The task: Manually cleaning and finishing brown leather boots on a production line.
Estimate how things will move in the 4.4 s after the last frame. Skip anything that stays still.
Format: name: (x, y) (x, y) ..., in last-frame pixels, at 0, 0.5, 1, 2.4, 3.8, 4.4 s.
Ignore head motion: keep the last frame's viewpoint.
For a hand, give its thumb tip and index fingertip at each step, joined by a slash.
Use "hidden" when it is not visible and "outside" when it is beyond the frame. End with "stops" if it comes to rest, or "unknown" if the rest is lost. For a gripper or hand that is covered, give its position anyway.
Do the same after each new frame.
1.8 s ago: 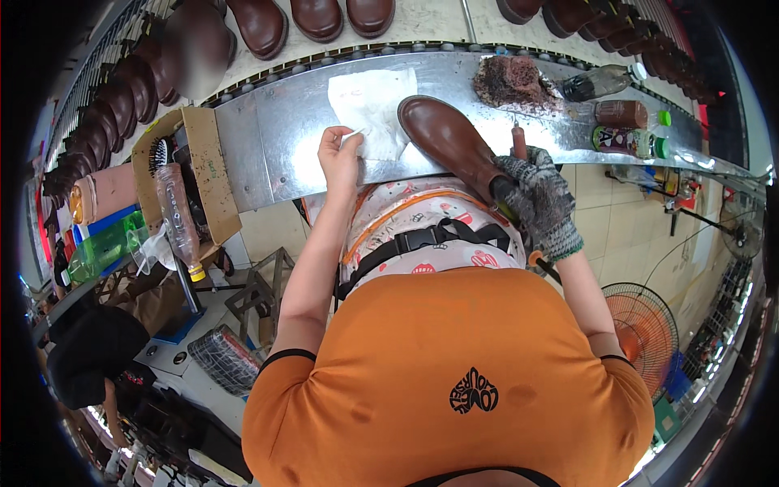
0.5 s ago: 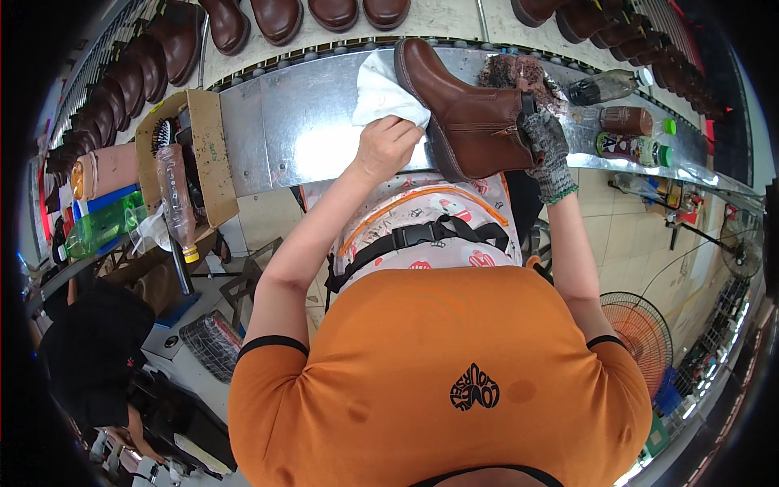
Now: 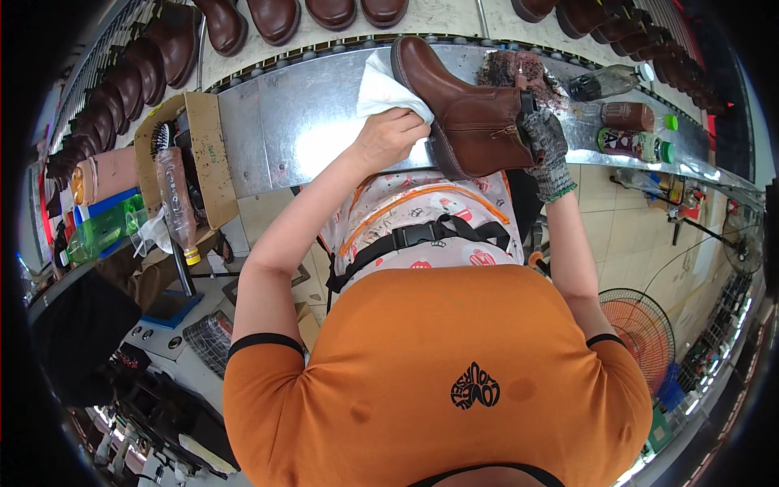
white wiping cloth: (387, 93) (391, 100) (384, 105) (168, 154) (183, 164) (183, 164)
syringe of brown paste: (522, 83) (523, 82) hidden hidden (515, 120) (488, 123)
brown leather ankle boot: (465, 117) (468, 115) (470, 112) (485, 112) (359, 96) (362, 104)
left hand: (412, 135)/(426, 131) (421, 141)/(433, 136) (405, 144)/(418, 114) (191, 158)/(192, 159) (346, 85)/(332, 81) (344, 95)/(330, 91)
right hand: (513, 136)/(511, 116) (517, 130)/(515, 114) (519, 121)/(519, 119) (528, 129)/(529, 110) (510, 138)/(530, 113) (483, 164)/(487, 125)

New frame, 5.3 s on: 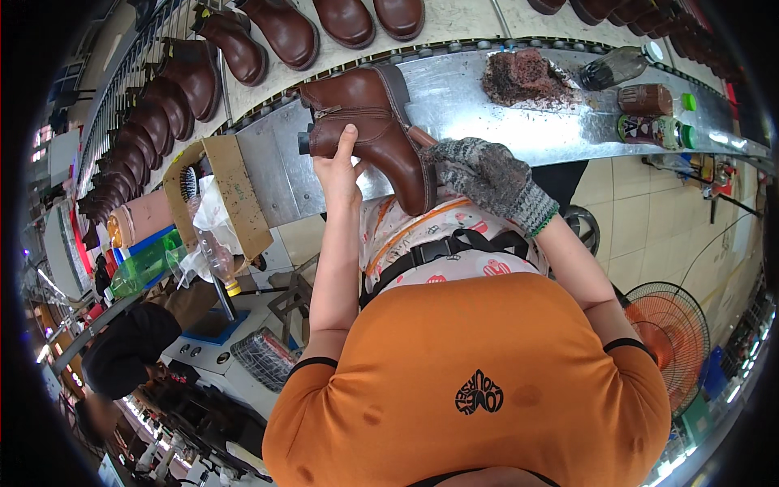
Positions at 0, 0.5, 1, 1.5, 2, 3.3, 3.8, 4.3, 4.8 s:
syringe of brown paste: (425, 140) (429, 146) (548, 113) (518, 127) (516, 123) (525, 123) (521, 114) (488, 119) (484, 117)
brown leather ankle boot: (375, 127) (376, 127) (440, 10) outside outside stops
brown leather ankle boot: (399, 16) (399, 16) (399, 16) (399, 16) outside (362, 134) (381, 130) (392, 140) (391, 138)
left hand: (353, 125)/(337, 122) (354, 123)/(341, 121) (432, 18)/outside outside outside (327, 23)/(369, 65) (311, 144)/(358, 152) (332, 169)/(371, 166) (328, 177)/(373, 168)
right hand: (456, 180)/(435, 155) (461, 177)/(442, 156) (526, 133)/(545, 114) (503, 142)/(516, 123) (501, 141)/(515, 120) (516, 151)/(537, 117) (536, 156)/(530, 129) (531, 215)/(511, 150) (542, 198)/(517, 144)

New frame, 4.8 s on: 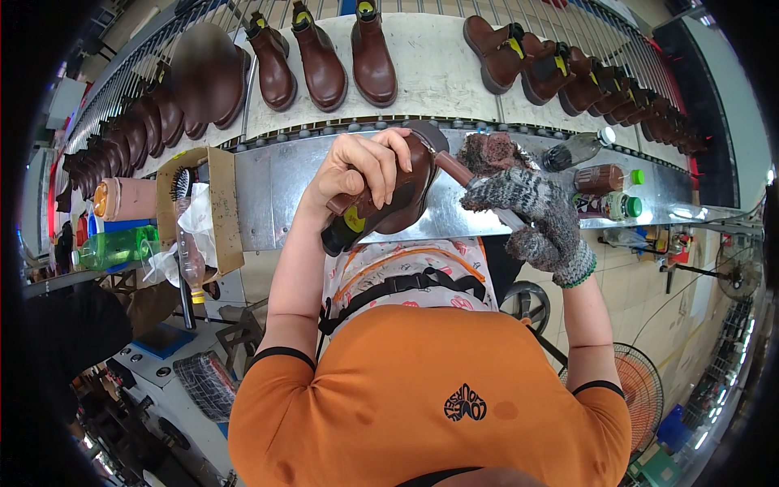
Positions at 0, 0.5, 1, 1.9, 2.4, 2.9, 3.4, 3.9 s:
syringe of brown paste: (465, 178) (432, 172) (399, 177) (427, 198) (452, 190) (446, 180) (433, 204) (451, 222)
brown leather ankle boot: (389, 185) (357, 172) (329, 156) (345, 154) (350, 160) (380, 183) (385, 186) (387, 184)
left hand: (355, 194)/(376, 203) (291, 148)/(332, 174) (242, 119)/(278, 134) (278, 99)/(296, 97) (307, 122)/(290, 120) (362, 205)/(321, 174) (378, 234)/(353, 207) (394, 229)/(373, 205)
right hand: (500, 237)/(485, 201) (468, 218)/(445, 195) (425, 202)/(410, 195) (463, 192)/(437, 201) (477, 187)/(455, 191) (456, 190)/(443, 184) (445, 212)/(434, 208) (467, 240)/(461, 235)

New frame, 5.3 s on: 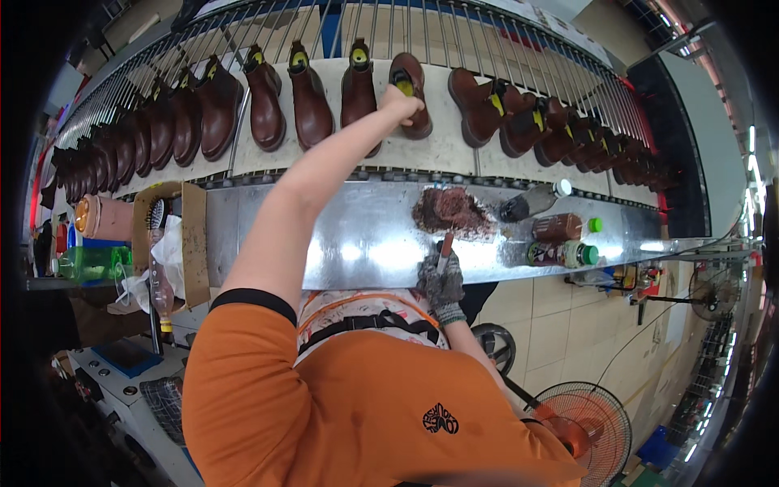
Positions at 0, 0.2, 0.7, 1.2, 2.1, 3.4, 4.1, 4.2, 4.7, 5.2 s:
syringe of brown paste: (446, 250) (444, 253) (449, 253) (448, 261) (448, 242) (378, 239) (338, 238) (336, 238) (350, 249) (382, 255)
brown leather ankle boot: (358, 93) (358, 93) (362, 105) (328, 217) (291, 244) (300, 252) (286, 220) (286, 219) (286, 218) (311, 204)
left hand: (420, 103)/(397, 93) (426, 83)/(386, 65) (377, 128)/(341, 104) (339, 245)/(315, 204) (273, 195)/(293, 226) (273, 221)/(296, 245) (222, 171)/(246, 199) (220, 171)/(243, 197) (223, 164)/(243, 186) (249, 135)/(276, 142)
right hand: (429, 262)/(437, 247) (429, 265)/(435, 250) (433, 259)/(441, 248) (432, 269)/(448, 251) (444, 266)/(460, 246) (393, 298)/(386, 263) (356, 273)/(344, 258) (356, 272)/(343, 259) (374, 271)/(364, 267) (414, 256)/(389, 262)

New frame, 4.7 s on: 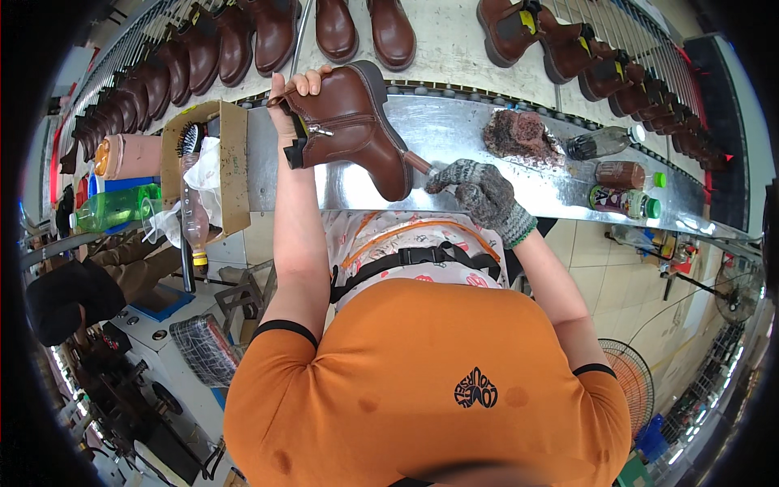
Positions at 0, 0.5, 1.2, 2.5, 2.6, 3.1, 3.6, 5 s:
syringe of brown paste: (424, 167) (453, 177) (478, 171) (501, 217) (507, 219) (522, 221) (504, 176) (507, 180)
brown leather ankle boot: (353, 128) (378, 117) (380, 130) (436, 159) (439, 155) (441, 141) (465, 21) (478, 24)
brown leather ankle boot: (391, 32) (391, 32) (391, 32) (391, 32) (391, 32) (391, 32) (391, 32) (395, 128)
left hand: (274, 73)/(300, 95) (302, 46)/(335, 53) (332, 89)/(305, 81) (433, 182)/(426, 177) (433, 173)/(430, 173) (417, 143)/(427, 153) (474, 25)/(457, 24) (386, 152)/(374, 125)
right hand: (451, 192)/(438, 187) (489, 181)/(459, 185) (509, 171)/(481, 176) (519, 249)/(508, 237) (522, 249)/(512, 239) (551, 239)/(536, 219) (493, 185)/(501, 173) (492, 190)/(503, 172)

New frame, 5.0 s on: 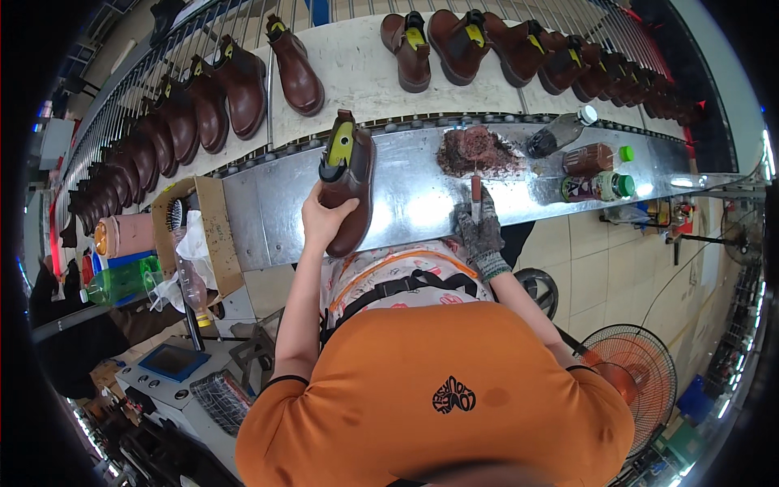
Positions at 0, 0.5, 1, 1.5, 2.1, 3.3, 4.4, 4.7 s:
syringe of brown paste: (476, 197) (468, 207) (473, 196) (430, 188) (417, 189) (412, 204) (405, 194) (420, 215)
brown leather ankle boot: (346, 180) (340, 197) (335, 207) (346, 213) (339, 206) (327, 167) (358, 199) (359, 197)
left hand: (350, 199)/(335, 175) (344, 94)/(365, 133) (303, 184)/(322, 204) (318, 200)/(336, 213) (300, 185)/(319, 203) (261, 119)/(278, 117) (352, 235)/(334, 219) (367, 236)/(351, 221)
right hand: (463, 210)/(471, 190) (461, 221)/(470, 196) (477, 222)/(477, 206) (453, 253)/(443, 213) (444, 242)/(429, 215) (457, 181)/(420, 206) (417, 209)/(408, 206) (435, 219)/(425, 220)

